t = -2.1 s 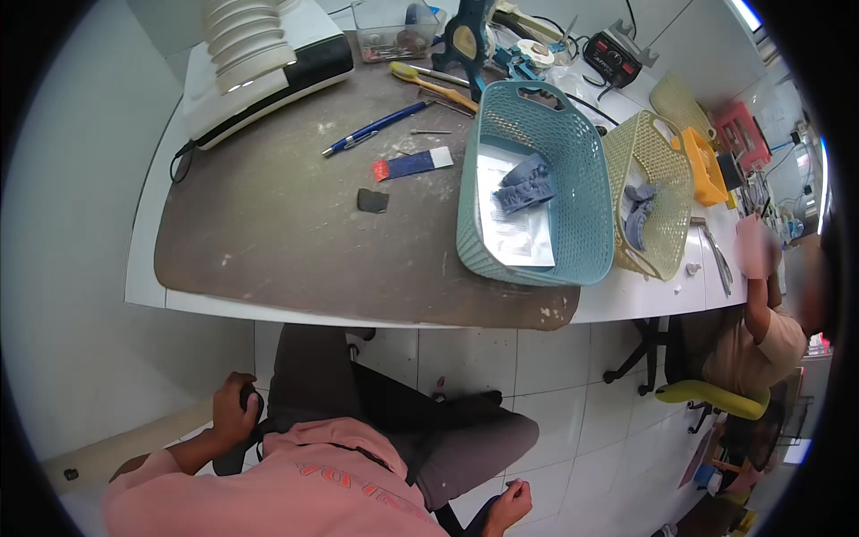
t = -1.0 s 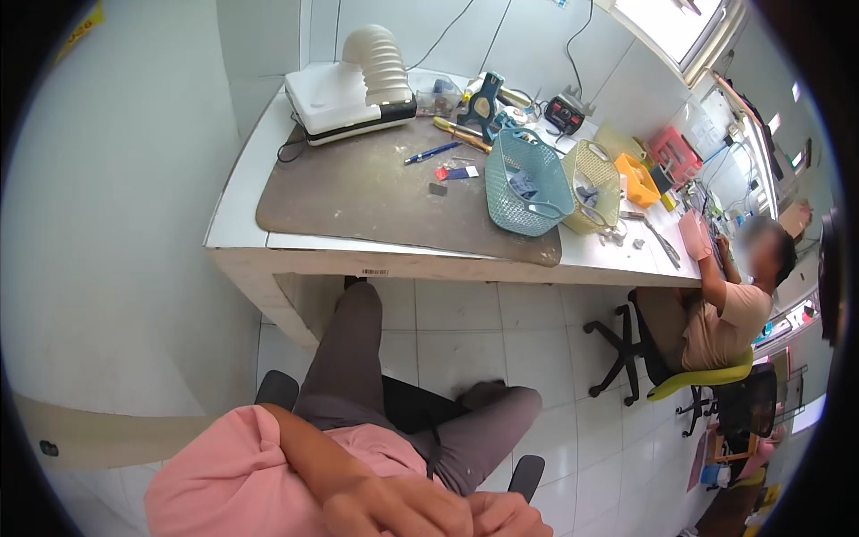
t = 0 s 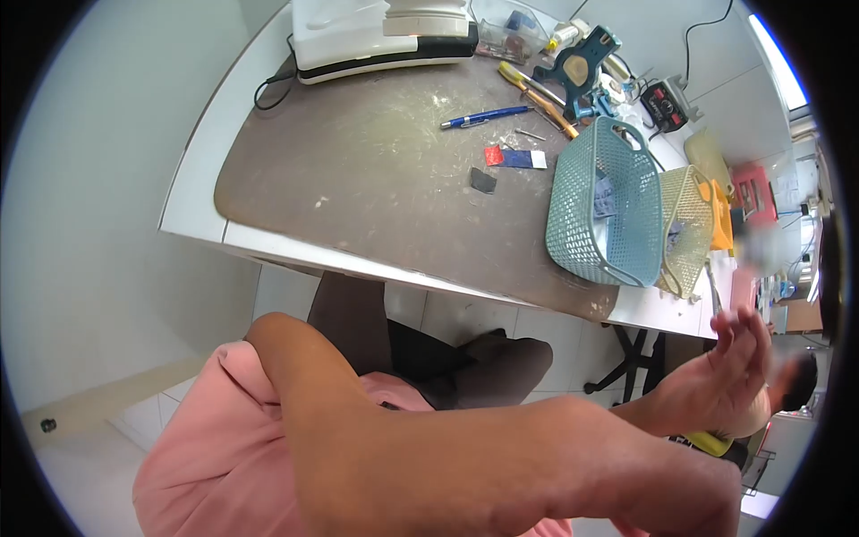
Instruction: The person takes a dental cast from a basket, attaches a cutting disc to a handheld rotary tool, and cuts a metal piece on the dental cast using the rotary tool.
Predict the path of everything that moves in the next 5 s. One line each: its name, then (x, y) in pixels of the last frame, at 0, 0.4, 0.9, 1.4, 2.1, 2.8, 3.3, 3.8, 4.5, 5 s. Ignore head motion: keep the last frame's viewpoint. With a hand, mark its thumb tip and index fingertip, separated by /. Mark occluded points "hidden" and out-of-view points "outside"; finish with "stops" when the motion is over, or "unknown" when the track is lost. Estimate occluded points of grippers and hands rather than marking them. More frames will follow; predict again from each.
blue-grey dental cast with thin base: (604, 205) (604, 205) (618, 197) (478, 100) (432, 88) (431, 82) (432, 82) (431, 86) (428, 86) (435, 81)
blue-grey dental cast with thick base: (603, 188) (603, 188) (619, 184) (502, 98) (458, 86) stops
left hand: outside (545, 392)/(578, 343) (539, 264)/(571, 238) (415, 79)/(434, 86) (416, 77)/(421, 64) (420, 74)/(424, 54) stops
right hand: (748, 344)/(756, 315) (625, 217)/(610, 173) (626, 210)/(639, 179) (478, 124)/(513, 88) (458, 98)/(460, 71) (457, 90)/(470, 62) (457, 92)/(471, 63) (461, 89)/(467, 70) (456, 95)/(473, 68) (449, 101)/(468, 65)

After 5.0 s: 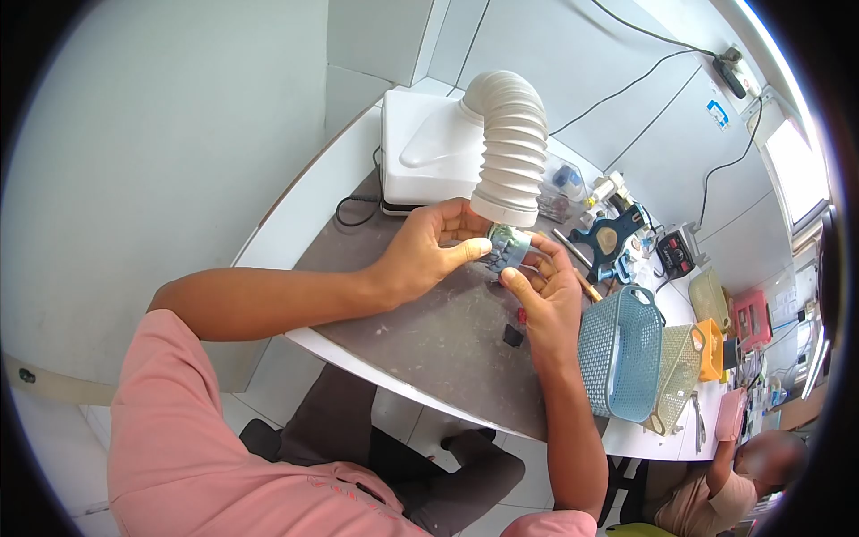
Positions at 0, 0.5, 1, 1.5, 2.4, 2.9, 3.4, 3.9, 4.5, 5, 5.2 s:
blue-grey dental cast with thin base: (495, 246) (492, 247) (491, 247) (494, 247) (506, 258) (520, 251) (521, 246) (512, 246) stops
blue-grey dental cast with thick base: (515, 250) (513, 252) (510, 253) (514, 255) (506, 239) (498, 254) (493, 251) stops
left hand: (489, 250)/(494, 223) (490, 243)/(493, 220) (491, 244)/(495, 229) (493, 247)/(494, 229) (497, 262)/(495, 233) (489, 260)/(495, 244) (484, 232)/(493, 228) (485, 230)/(493, 229) (488, 239)/(491, 225) (484, 228)/(485, 222) (485, 231)/(486, 225)
right hand: (505, 272)/(525, 239) (505, 271)/(527, 236) (501, 274)/(520, 238) (506, 273)/(522, 236) (498, 274)/(525, 233) (512, 264)/(528, 250) (527, 257)/(529, 241) (510, 267)/(522, 244) stops

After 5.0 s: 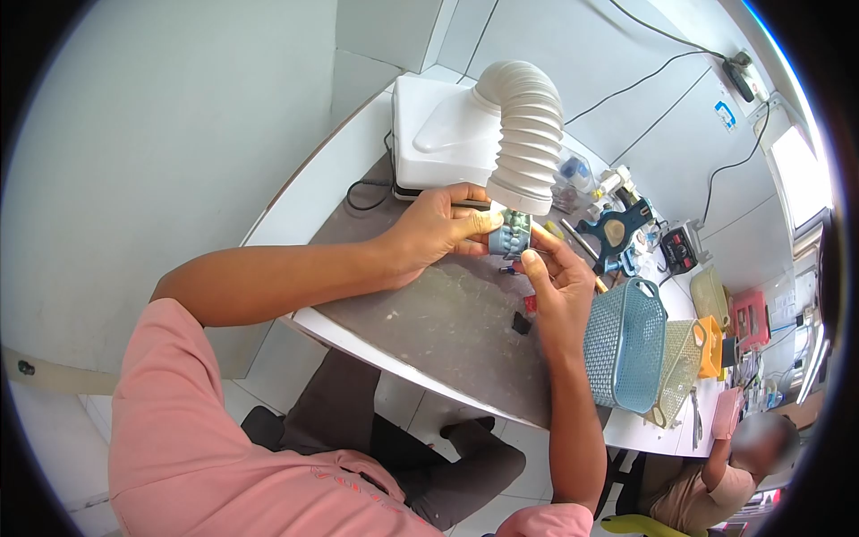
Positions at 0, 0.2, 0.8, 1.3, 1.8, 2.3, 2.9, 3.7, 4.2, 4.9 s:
left hand: (498, 215)/(498, 209) (499, 217)/(498, 212) (502, 221)/(499, 207) (501, 221)/(500, 215) (503, 224)/(504, 216) (502, 222)/(510, 212) (499, 226)/(503, 215) (502, 239)/(509, 217) stops

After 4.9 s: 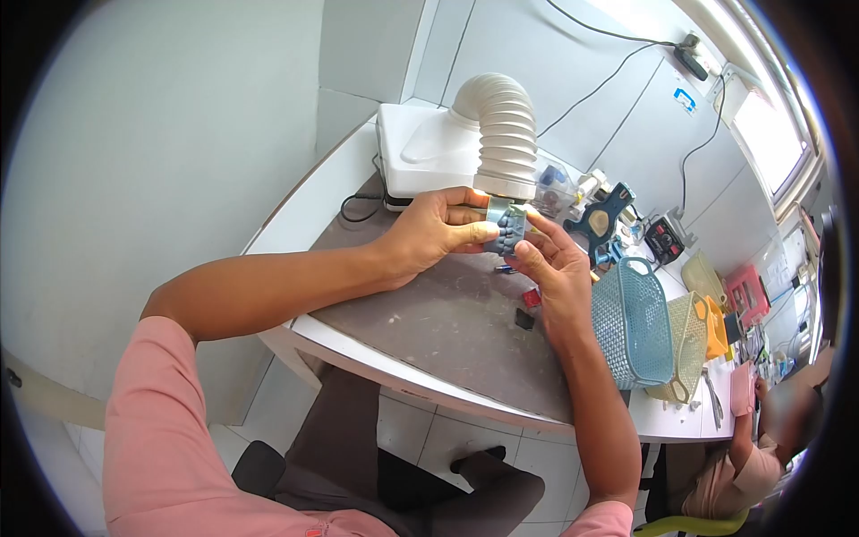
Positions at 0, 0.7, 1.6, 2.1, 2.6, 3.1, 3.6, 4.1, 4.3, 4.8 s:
left hand: (494, 229)/(495, 210) (502, 236)/(497, 216) (492, 226)/(490, 206) (501, 243)/(505, 213) (493, 232)/(503, 210) (492, 231)/(501, 201) (496, 239)/(496, 210) (498, 253)/(492, 206) stops

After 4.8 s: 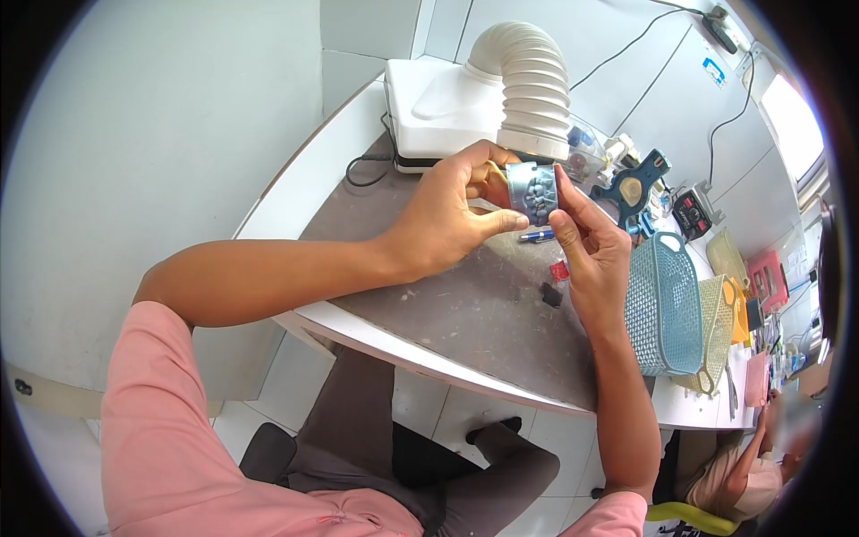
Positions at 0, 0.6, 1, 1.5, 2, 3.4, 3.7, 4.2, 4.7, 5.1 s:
blue-grey dental cast with thin base: (545, 193) (546, 194) (548, 196) (547, 203) (537, 217) (539, 223) (540, 224) (548, 217) (543, 221) (540, 218)
blue-grey dental cast with thick base: (521, 192) (520, 192) (526, 192) (534, 192) (531, 202) (548, 208) (550, 207) (570, 209) stops
left hand: (529, 226)/(518, 173) (530, 227)/(519, 172) (534, 225)/(518, 168) (526, 203)/(517, 169) (513, 201)/(518, 189) (517, 234)/(550, 181) (525, 233)/(553, 180) (539, 248)/(543, 192) (542, 232)/(544, 215) (544, 233)/(543, 215)
right hand: (549, 214)/(559, 173) (551, 212)/(557, 173) (553, 212)/(556, 174) (544, 216)/(554, 176) (535, 224)/(555, 205) (526, 238)/(564, 187) (528, 239)/(562, 183) (536, 233)/(575, 186) (540, 236)/(581, 189) (538, 237)/(582, 190)

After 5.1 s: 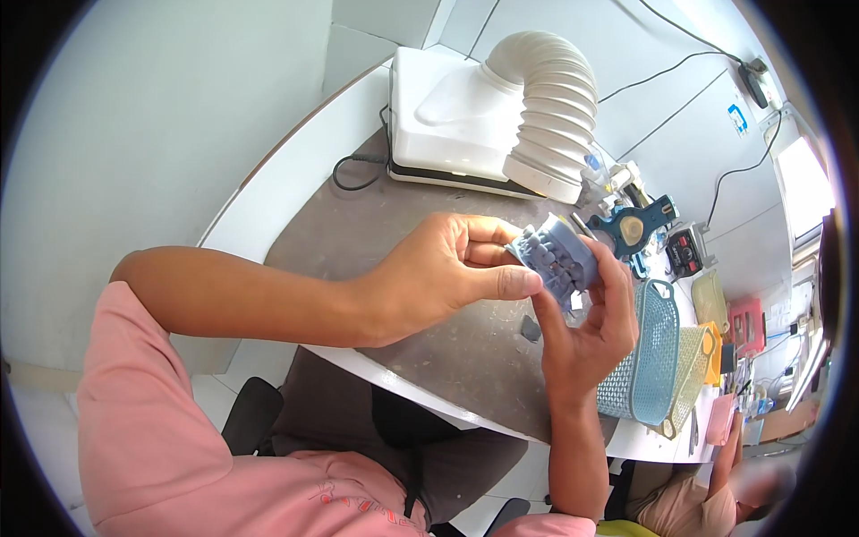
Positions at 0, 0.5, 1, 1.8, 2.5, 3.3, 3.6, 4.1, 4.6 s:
blue-grey dental cast with thin base: (537, 264) (534, 275) (537, 279) (527, 307) (537, 307) (536, 298) (535, 298) (549, 307) (533, 305)
blue-grey dental cast with thick base: (566, 251) (615, 288) (651, 369) (625, 382) stops
pale yellow plastic basket: (687, 380) (687, 380) (687, 380) (692, 373) (721, 321) (707, 304) stops
handheld rotary tool: hidden hidden hidden hidden hidden hidden hidden (711, 350) (665, 500)
left hand: (538, 289)/(540, 259) (531, 286)/(535, 258) (535, 293)/(535, 262) (518, 321)/(528, 297) (515, 317)/(535, 296) (510, 310)/(525, 298) (514, 311)/(526, 301) (523, 315)/(553, 303) (613, 498)/(670, 476)
right hand: (530, 283)/(587, 243) (619, 319)/(644, 298) (667, 374)/(684, 358) (675, 425)/(680, 424) (723, 330)/(730, 324) (683, 286)/(689, 278) (648, 314)/(651, 298) (730, 326)/(723, 317) (700, 480)/(680, 465)

